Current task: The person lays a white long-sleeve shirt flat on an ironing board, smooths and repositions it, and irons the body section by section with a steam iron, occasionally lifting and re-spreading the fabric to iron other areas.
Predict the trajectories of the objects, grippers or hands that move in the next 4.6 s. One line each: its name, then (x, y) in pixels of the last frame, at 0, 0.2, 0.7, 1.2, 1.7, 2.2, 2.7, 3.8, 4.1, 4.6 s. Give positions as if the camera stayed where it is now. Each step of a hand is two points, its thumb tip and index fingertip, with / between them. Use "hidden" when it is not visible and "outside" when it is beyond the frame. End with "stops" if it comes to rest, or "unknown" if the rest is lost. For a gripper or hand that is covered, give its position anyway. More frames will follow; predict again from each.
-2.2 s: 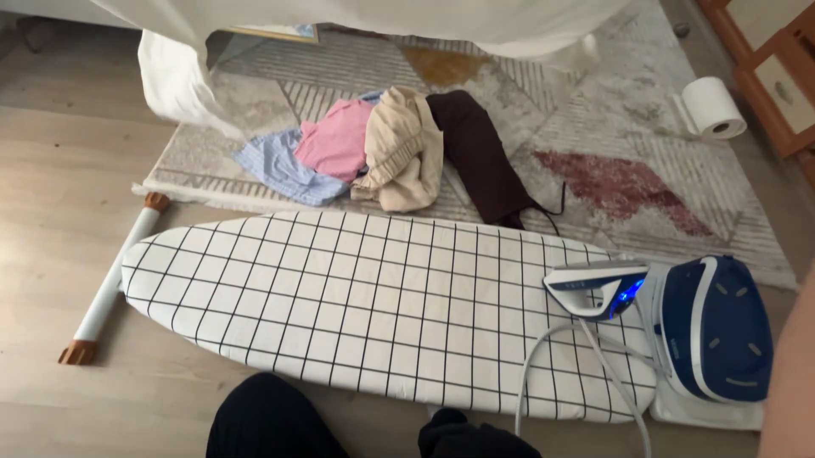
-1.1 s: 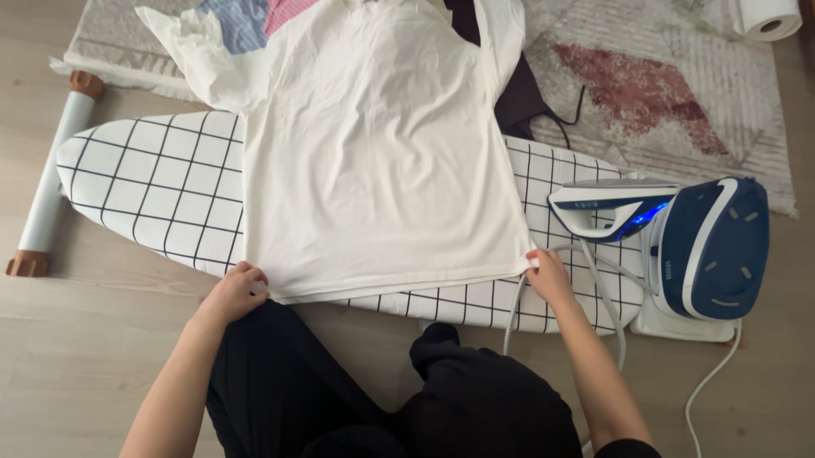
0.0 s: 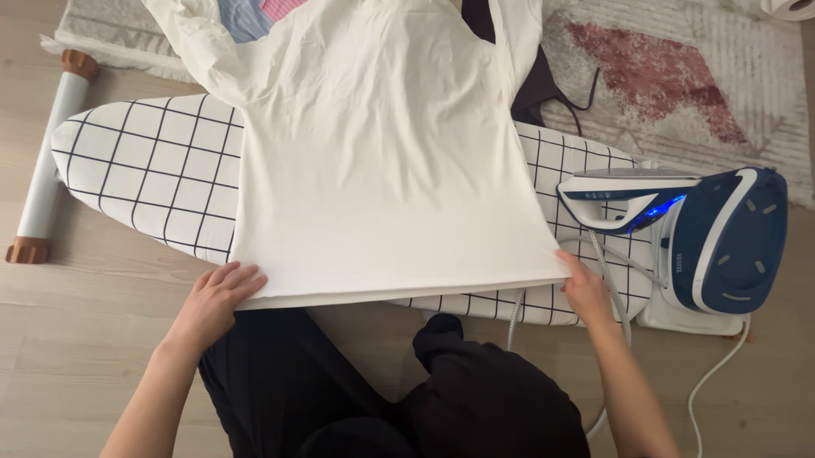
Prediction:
white long-sleeve shirt: (382, 134) (380, 139) (382, 145) (382, 146) (381, 144) (381, 144) (380, 143) (378, 147) (372, 156) (385, 151)
left hand: (219, 305)/(264, 275) (233, 301)/(276, 280) (245, 294)/(269, 291) (250, 176)/(233, 177) (248, 135)/(233, 136) (257, 140)/(230, 149) (253, 219)/(239, 230) (388, 240)/(380, 213) (294, 191)/(266, 173) (344, 177)/(324, 152)
right hand: (572, 274)/(563, 257) (558, 273)/(538, 255) (546, 277)/(536, 274) (530, 174)/(538, 174) (519, 143)/(530, 145) (518, 144)/(534, 148) (524, 215)/(537, 215) (407, 238)/(418, 209) (480, 207)/(498, 179) (434, 187)/(448, 156)

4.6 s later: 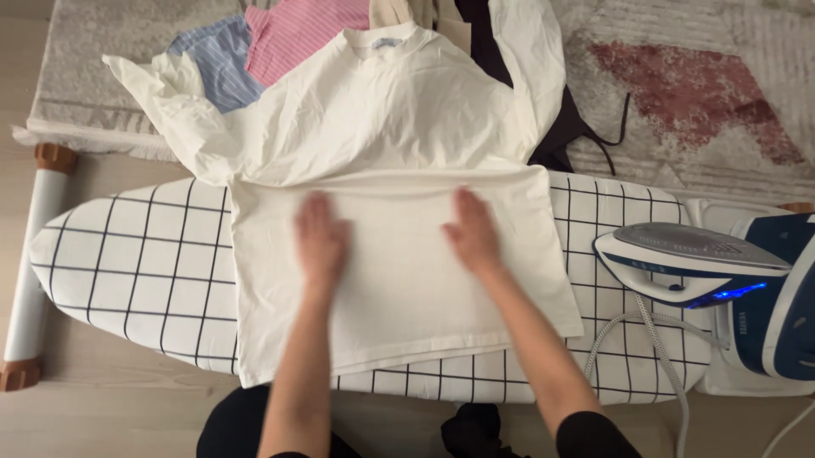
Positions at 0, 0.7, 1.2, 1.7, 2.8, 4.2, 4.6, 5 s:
blue and white steam iron: (688, 265) (688, 265) (688, 265) (688, 265) (670, 260) (449, 297) (425, 276) (405, 280)
left hand: (344, 223)/(320, 197) (290, 221)/(259, 202) (310, 234)/(277, 217) (300, 277)/(259, 268) (455, 353)/(444, 321) (369, 375)/(361, 357) (367, 375)/(365, 358) (364, 379)/(362, 360)
right hand: (445, 227)/(459, 193) (536, 202)/(557, 184) (520, 220)/(549, 196) (529, 268)/(558, 242) (645, 271)/(664, 256) (431, 293)/(467, 270) (410, 274)/(441, 252) (392, 281)/(423, 256)

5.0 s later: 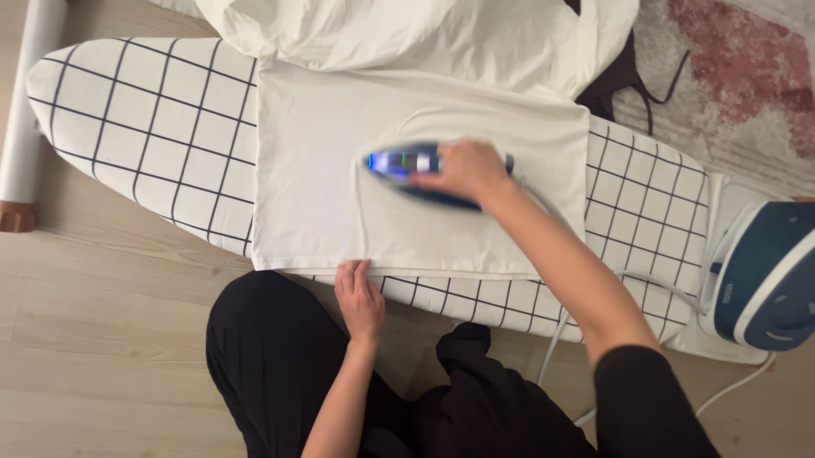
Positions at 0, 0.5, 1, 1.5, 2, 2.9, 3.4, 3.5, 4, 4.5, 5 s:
white long-sleeve shirt: (423, 99) (423, 99) (422, 94) (428, 95) (429, 94) (429, 90) (428, 87) (423, 88) (427, 80) stops
blue and white steam iron: (436, 173) (389, 188) (358, 111) (341, 210) (361, 139) (492, 201) (561, 149) (573, 142) (539, 257) (592, 153) (552, 223)
left hand: (366, 279)/(367, 261) (244, 249)/(255, 233) (241, 258)/(255, 257) (226, 261)/(241, 254) (257, 247)/(244, 253) (260, 247)/(247, 256) (253, 245)/(241, 253) stops
right hand: (412, 184)/(448, 165) (364, 211)/(396, 186) (318, 98)/(362, 90) (320, 242)/(354, 210) (329, 146)/(365, 129) (472, 215)/(492, 193) (549, 129)/(573, 137) (564, 116)/(583, 133) (519, 281)/(548, 267) (608, 109)/(611, 141) (540, 211)/(561, 210)

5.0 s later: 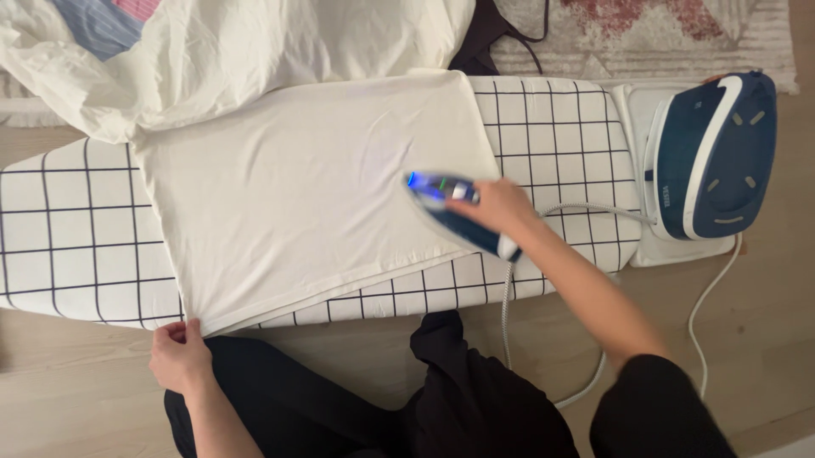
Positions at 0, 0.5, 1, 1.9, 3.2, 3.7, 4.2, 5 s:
blue and white steam iron: (463, 214) (388, 162) (288, 225) (422, 171) (334, 241) (446, 136) (466, 240) (561, 103)
left hand: (193, 323)/(183, 331) (193, 326)/(184, 335) (193, 323)/(185, 331) (226, 269)/(187, 252) (218, 271)/(174, 258) (213, 270)/(165, 260) (206, 268)/(156, 262) (209, 273)/(160, 266)
right hand: (448, 207)/(472, 198) (367, 133)/(394, 157) (251, 218)/(279, 207) (420, 145)/(434, 150) (342, 265)/(328, 241) (445, 124)/(450, 109) (487, 264)/(477, 242) (558, 142)/(577, 135)

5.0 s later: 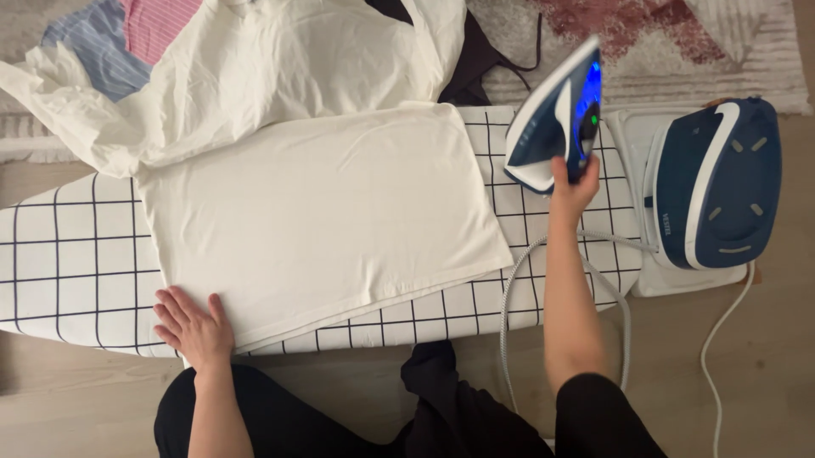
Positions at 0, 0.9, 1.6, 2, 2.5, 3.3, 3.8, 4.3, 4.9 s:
white long-sleeve shirt: (303, 146) (303, 157) (318, 268) (337, 246) (331, 233) (325, 232) (331, 228) (326, 211) (327, 210)
blue and white steam iron: (558, 121) (575, 175) stops
left hand: (214, 296)/(168, 289) (161, 306)/(133, 288) (136, 446)/(147, 438) (235, 373)/(235, 377) (192, 295)/(173, 297) (180, 204)/(179, 185) (179, 173)/(165, 176) (277, 218)/(263, 194) (309, 224)/(284, 198)
right hand: (555, 160)/(574, 152) (494, 215)/(505, 210) (628, 293)/(610, 281) (551, 304)/(548, 305) (485, 217)/(498, 211) (447, 161)/(441, 157) (424, 112)/(429, 106) (386, 186)/(383, 164) (383, 197)/(391, 165)

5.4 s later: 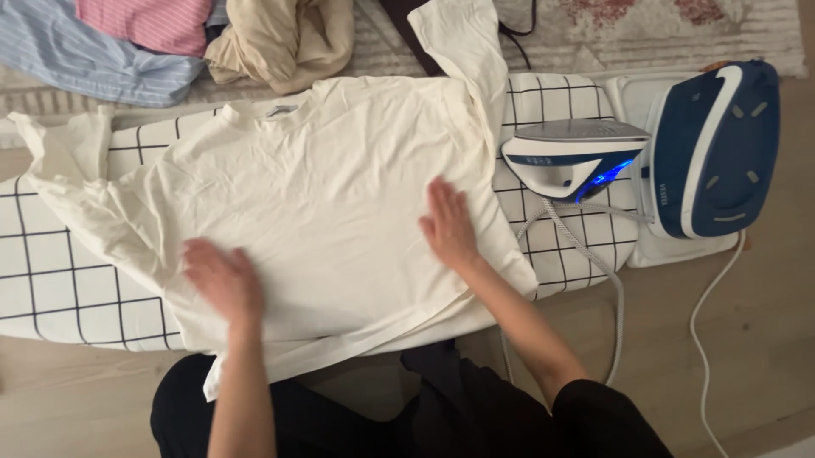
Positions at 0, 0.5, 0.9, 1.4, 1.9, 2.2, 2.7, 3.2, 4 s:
white long-sleeve shirt: (329, 219) (335, 227) (336, 242) (343, 240) (356, 232) (348, 234) (327, 235) (330, 237) (335, 228)
left hand: (239, 249)/(193, 239) (255, 230)/(221, 209) (248, 210)/(218, 179) (169, 208)/(146, 172) (183, 212)/(162, 196) (169, 204)/(152, 180) (188, 206)/(151, 182) (203, 175)/(167, 153) (230, 255)/(201, 242)
right hand: (423, 216)/(437, 182) (425, 194)/(431, 163) (393, 180)/(401, 140) (280, 136)/(270, 125) (268, 148)/(263, 131) (276, 147)/(263, 126) (407, 142)/(420, 106) (411, 134)/(430, 100) (453, 200)/(475, 172)

